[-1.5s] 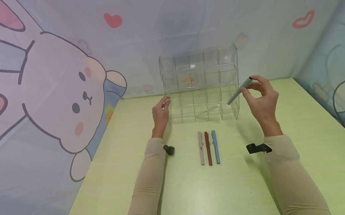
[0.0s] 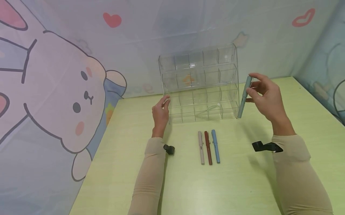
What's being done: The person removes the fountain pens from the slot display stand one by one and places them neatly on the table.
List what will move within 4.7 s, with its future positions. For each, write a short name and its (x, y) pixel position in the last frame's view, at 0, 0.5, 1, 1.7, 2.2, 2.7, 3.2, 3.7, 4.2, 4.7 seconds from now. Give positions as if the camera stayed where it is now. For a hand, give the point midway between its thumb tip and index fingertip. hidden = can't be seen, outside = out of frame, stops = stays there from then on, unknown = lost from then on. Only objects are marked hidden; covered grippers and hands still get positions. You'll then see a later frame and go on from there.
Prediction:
teal green fountain pen: (245, 97) (244, 108) (243, 117) (242, 128) (234, 136) (225, 144) (223, 145) stops
right hand: (242, 84) (239, 93) (237, 102) (232, 113) (223, 121) (214, 129) (213, 131) stops

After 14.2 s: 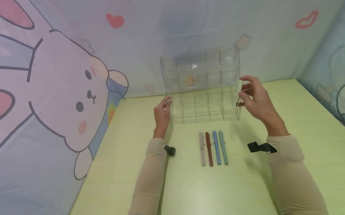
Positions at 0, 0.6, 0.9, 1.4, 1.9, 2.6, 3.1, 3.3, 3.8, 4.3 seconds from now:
pale cream fountain pen: (238, 100) (242, 113) (241, 120) (240, 130) (236, 138) (233, 141) (232, 145) stops
right hand: (234, 88) (236, 98) (236, 105) (233, 115) (228, 122) (225, 125) (223, 128) (222, 129) (222, 132) (222, 132)

